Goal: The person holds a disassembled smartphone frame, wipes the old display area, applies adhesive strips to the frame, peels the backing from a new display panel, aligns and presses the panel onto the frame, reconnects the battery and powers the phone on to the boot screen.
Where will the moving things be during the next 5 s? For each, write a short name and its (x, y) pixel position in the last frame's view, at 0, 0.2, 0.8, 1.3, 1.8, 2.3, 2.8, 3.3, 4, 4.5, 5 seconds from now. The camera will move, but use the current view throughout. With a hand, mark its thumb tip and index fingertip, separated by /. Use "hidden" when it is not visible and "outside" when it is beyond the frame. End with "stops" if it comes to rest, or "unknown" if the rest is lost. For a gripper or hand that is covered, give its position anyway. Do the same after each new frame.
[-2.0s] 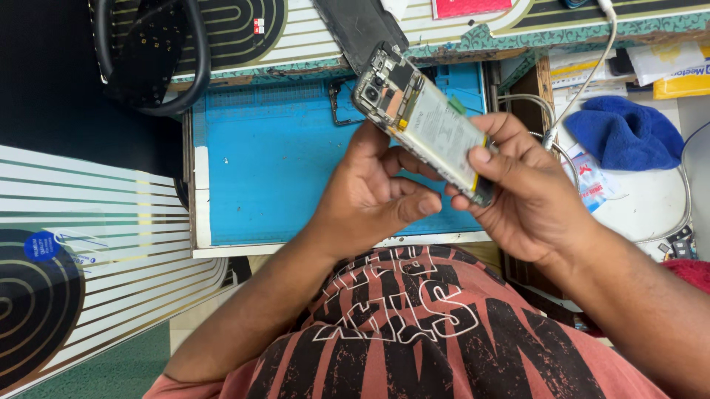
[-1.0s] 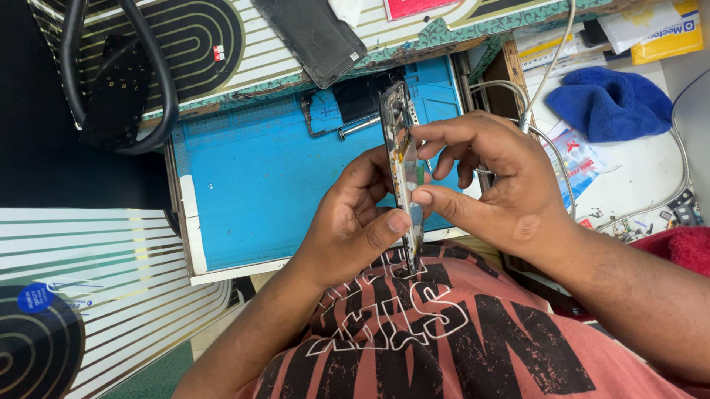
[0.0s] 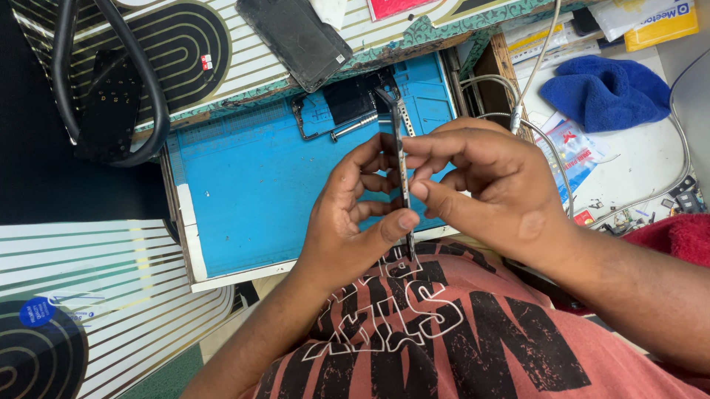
black smartphone with exposed back: (397, 172) (394, 168) (392, 163) (390, 163) (388, 162) (390, 161) (389, 161) (389, 161) (386, 156) (391, 144) (389, 133)
left hand: (414, 220)/(384, 138) (418, 212)/(382, 137) (419, 207)/(374, 130) (420, 210)/(365, 132) (417, 209)/(365, 135) (420, 207)/(368, 134) (420, 205)/(368, 135) (418, 205)/(370, 134) (421, 197)/(363, 132) (342, 151)/(359, 131) (338, 130)/(406, 127)
right hand: (423, 191)/(408, 146) (425, 186)/(412, 149) (428, 185)/(419, 146) (425, 186)/(419, 150) (425, 184)/(419, 150) (426, 184)/(421, 150) (425, 183)/(422, 149) (427, 185)/(424, 151) (428, 169)/(421, 138) (435, 140)/(423, 119) (433, 126)/(419, 101)

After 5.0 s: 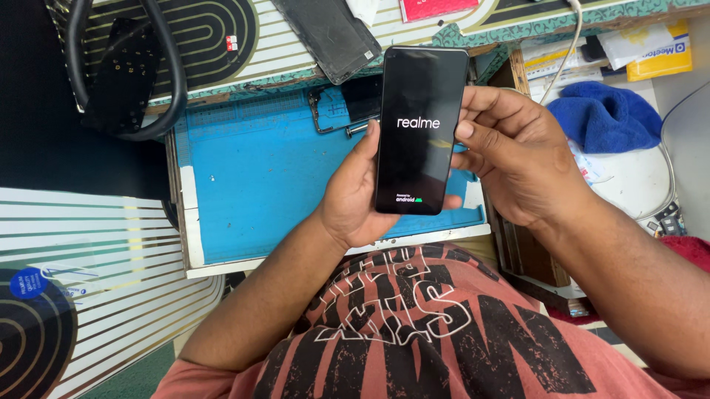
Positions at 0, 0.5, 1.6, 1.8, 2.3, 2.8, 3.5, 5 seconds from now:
black smartphone with exposed back: (419, 130) (372, 23) outside outside (364, 55) (362, 104) (363, 107) (356, 101)
left hand: (368, 122)/(436, 126) (302, 18)/(396, 20) outside outside (313, 44)/(395, 31) (319, 97)/(387, 86) (322, 94)/(394, 70) (296, 80)/(388, 64)
right hand: (464, 127)/(453, 102) (456, 117)/(441, 101) (413, 205)/(415, 198) (414, 210)/(414, 200) (417, 214)/(427, 204) (403, 266)/(409, 255) (414, 222)/(431, 211) (418, 248)/(391, 220)

